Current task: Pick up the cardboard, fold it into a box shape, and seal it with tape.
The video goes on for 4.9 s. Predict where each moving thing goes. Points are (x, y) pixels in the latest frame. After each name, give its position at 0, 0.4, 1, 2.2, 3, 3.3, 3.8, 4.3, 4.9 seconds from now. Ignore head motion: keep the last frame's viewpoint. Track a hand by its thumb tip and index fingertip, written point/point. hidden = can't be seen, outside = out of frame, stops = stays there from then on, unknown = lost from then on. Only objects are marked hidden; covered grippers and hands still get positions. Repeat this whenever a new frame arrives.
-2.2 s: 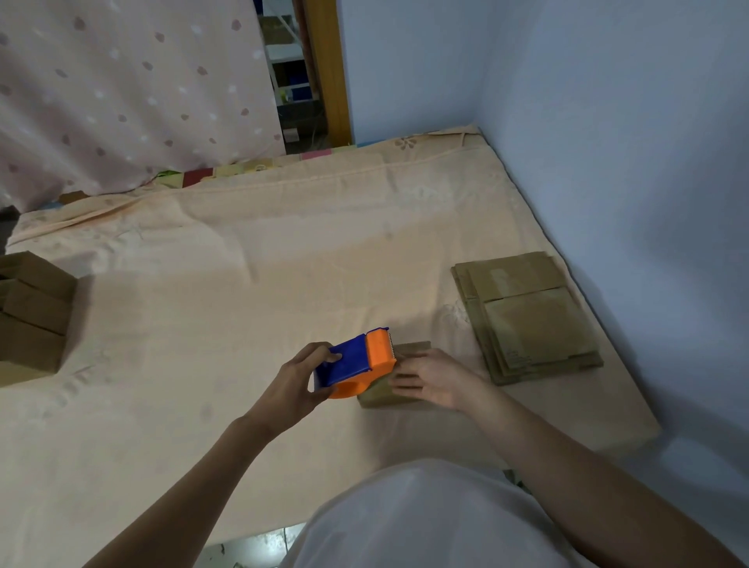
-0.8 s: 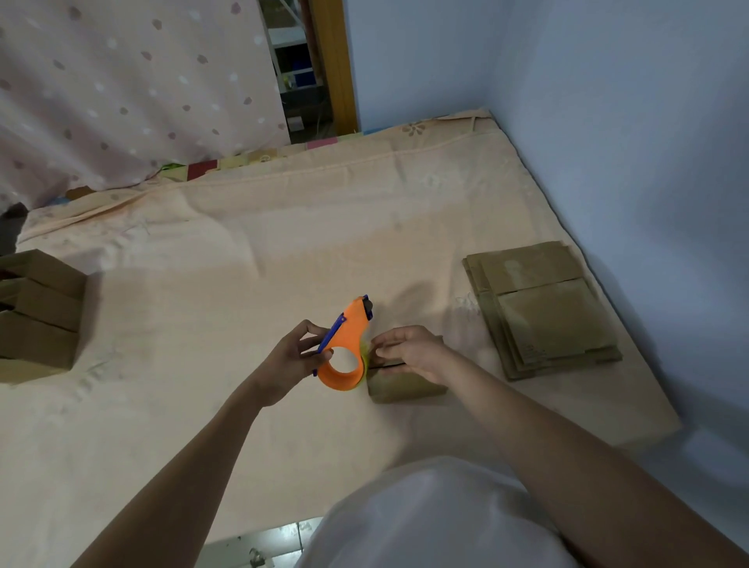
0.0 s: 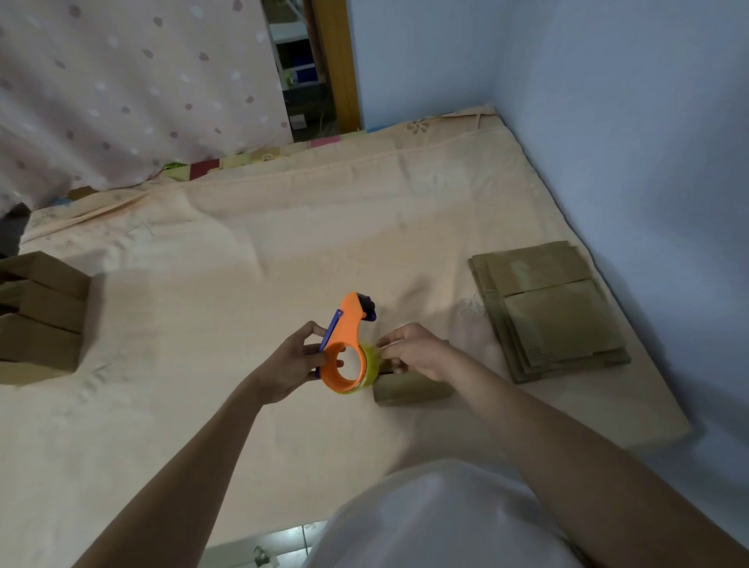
orange and blue tape dispenser: (350, 345) (348, 344) (342, 329) (351, 335) (358, 333) (363, 338) (353, 326) (349, 330) (345, 345)
left hand: (328, 359)/(330, 343) (331, 359)/(328, 341) (323, 344)/(324, 327) (330, 331)/(341, 337) (335, 336)/(350, 337) (342, 340)/(351, 336) (330, 326)/(345, 325) (328, 332)/(340, 334) (318, 350)/(334, 332)
right hand: (382, 356)/(377, 351) (385, 360)/(381, 357) (394, 337)/(393, 324) (396, 312)/(400, 313) (409, 297)/(411, 294) (406, 291)/(408, 288) (392, 267)/(395, 267) (403, 284)/(408, 283) (413, 322)/(408, 322)

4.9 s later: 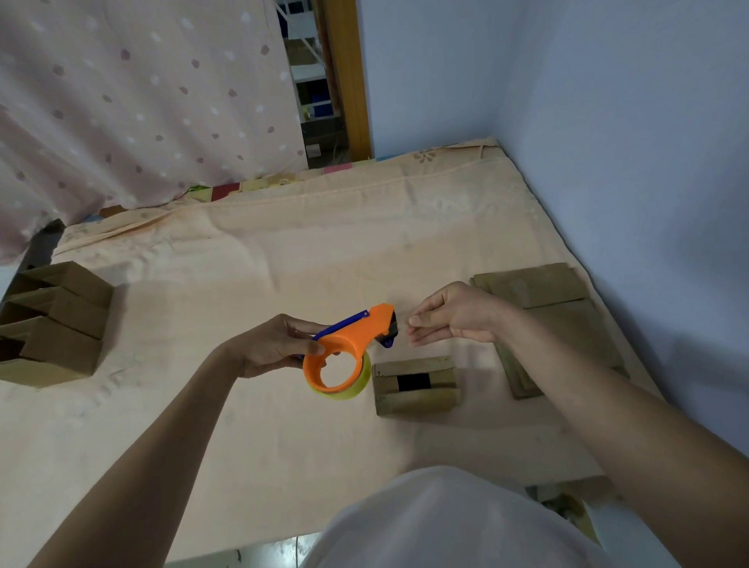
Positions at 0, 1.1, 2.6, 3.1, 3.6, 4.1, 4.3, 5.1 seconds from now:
orange and blue tape dispenser: (349, 349) (391, 368) (388, 375) (391, 375) stops
left hand: (323, 352)/(339, 337) (365, 391)/(379, 348) (353, 393)/(378, 355) (359, 388)/(382, 353) (363, 386)/(384, 353) (362, 385)/(382, 352) (364, 383)/(383, 352) (370, 386)/(390, 352)
right hand: (412, 327)/(408, 328) (446, 360)/(452, 353) (456, 371)/(462, 370) (457, 372)/(456, 373) (462, 369)/(465, 366) (458, 382)/(454, 379) (458, 379)/(455, 376) (442, 370)/(453, 385)

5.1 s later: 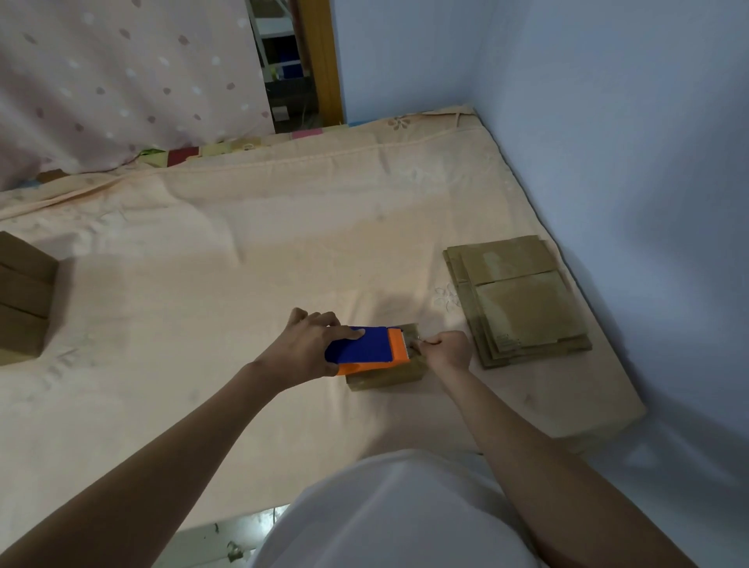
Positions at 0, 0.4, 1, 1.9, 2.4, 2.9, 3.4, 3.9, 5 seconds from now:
orange and blue tape dispenser: (366, 350) (345, 354) (344, 359) (335, 356) (313, 363) (311, 362) (291, 362) (292, 365) (287, 369)
left hand: (340, 360)/(360, 326) (317, 367)/(338, 334) (315, 374)/(335, 342) (311, 373)/(332, 339) (287, 377)/(306, 346) (284, 379)/(305, 346) (267, 381)/(284, 346) (262, 383)/(281, 351) (277, 367)/(289, 357)
right hand: (414, 343)/(425, 357) (417, 342)/(427, 355) (399, 380)/(398, 354) (394, 375)/(398, 346) stops

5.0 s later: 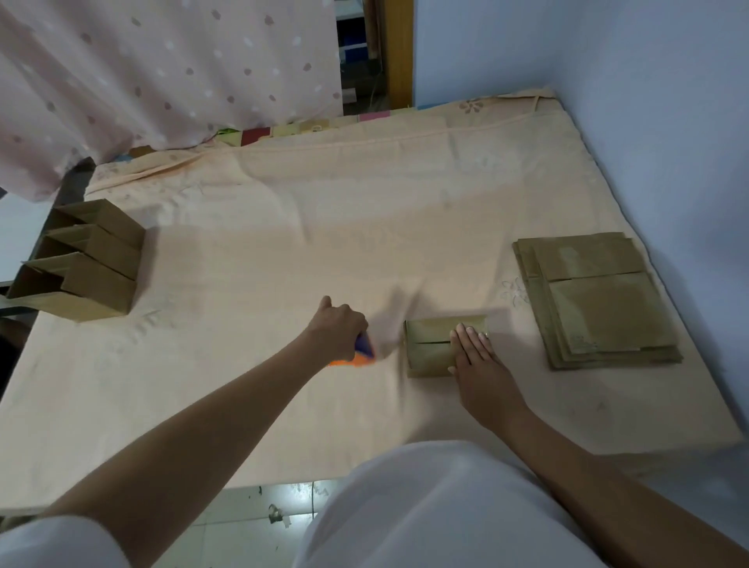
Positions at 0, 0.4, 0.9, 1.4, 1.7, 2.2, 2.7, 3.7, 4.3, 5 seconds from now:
small folded cardboard box: (446, 345) (445, 345) (445, 345) (446, 344) (448, 344) (449, 345) (449, 345) (446, 324) (456, 310) (454, 310)
left hand: (344, 344)/(354, 337) (352, 370)/(362, 331) (410, 364)/(420, 338) (411, 344)/(420, 358) (415, 341)/(409, 359) (424, 330)/(406, 351) (427, 344)/(417, 361) (412, 319)/(421, 326) (435, 307)/(434, 289) (356, 368)/(359, 359)
right hand: (457, 363)/(462, 336) (456, 365)/(463, 339) (458, 367)/(461, 343) (448, 361)/(453, 329) (479, 327)/(490, 339) (479, 328)/(485, 340) (470, 342)/(477, 345) (456, 283)/(462, 302) (463, 321)/(462, 314) (459, 316)/(464, 308)

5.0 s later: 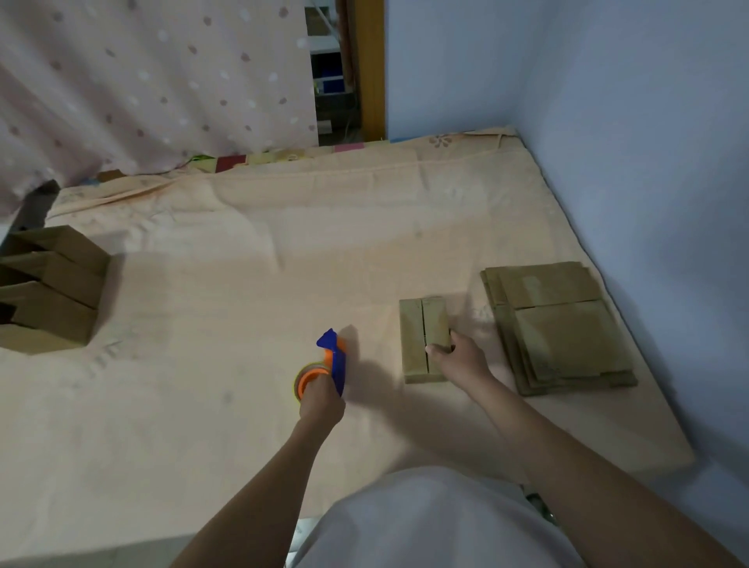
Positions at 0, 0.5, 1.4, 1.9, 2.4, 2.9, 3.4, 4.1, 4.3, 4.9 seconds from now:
orange and blue tape dispenser: (323, 369) (341, 363) (360, 344) (359, 345) (361, 342) (365, 343) (369, 340) (366, 357) (373, 361) (384, 366)
left hand: (328, 399)/(331, 389) (338, 384)/(334, 358) (331, 365)/(344, 326) (330, 367)/(342, 327) (332, 362)/(343, 324) (336, 367)/(352, 328) (336, 360)/(355, 324) (335, 371)/(359, 339) (344, 379)/(365, 351) (359, 388)/(369, 356)
right hand: (429, 345)/(434, 337) (441, 341)/(458, 332) (409, 315)/(395, 331) (404, 328)/(397, 332) (405, 342)/(398, 333) (406, 348)/(399, 339) (411, 351)/(403, 339) (410, 362)/(402, 361) (424, 364)/(416, 362) (434, 358)/(433, 359)

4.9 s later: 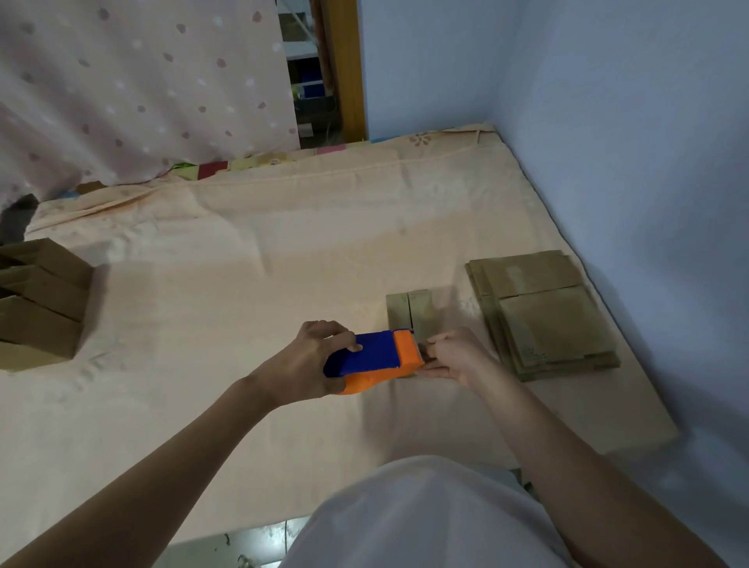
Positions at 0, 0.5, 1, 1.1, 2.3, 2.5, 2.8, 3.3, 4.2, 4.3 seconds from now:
orange and blue tape dispenser: (372, 360) (371, 355) (370, 362) (365, 358) (346, 362) (347, 360) (342, 365) (344, 366) (358, 368) (358, 368)
left hand: (348, 382)/(357, 350) (343, 372)/(354, 343) (342, 380)/(354, 352) (338, 377)/(350, 349) (310, 383)/(333, 356) (314, 381)/(336, 353) (310, 386)/(331, 359) (312, 387)/(333, 361) (326, 386)/(347, 363) (327, 384)/(348, 362)
right hand: (421, 349)/(420, 350) (427, 358)/(420, 355) (432, 356)/(428, 360) (434, 353)/(434, 357) (456, 350)/(458, 351) (454, 346)/(456, 350) (448, 352)/(457, 357) (447, 351)/(453, 353) (422, 349)/(443, 352) (420, 348)/(440, 347)

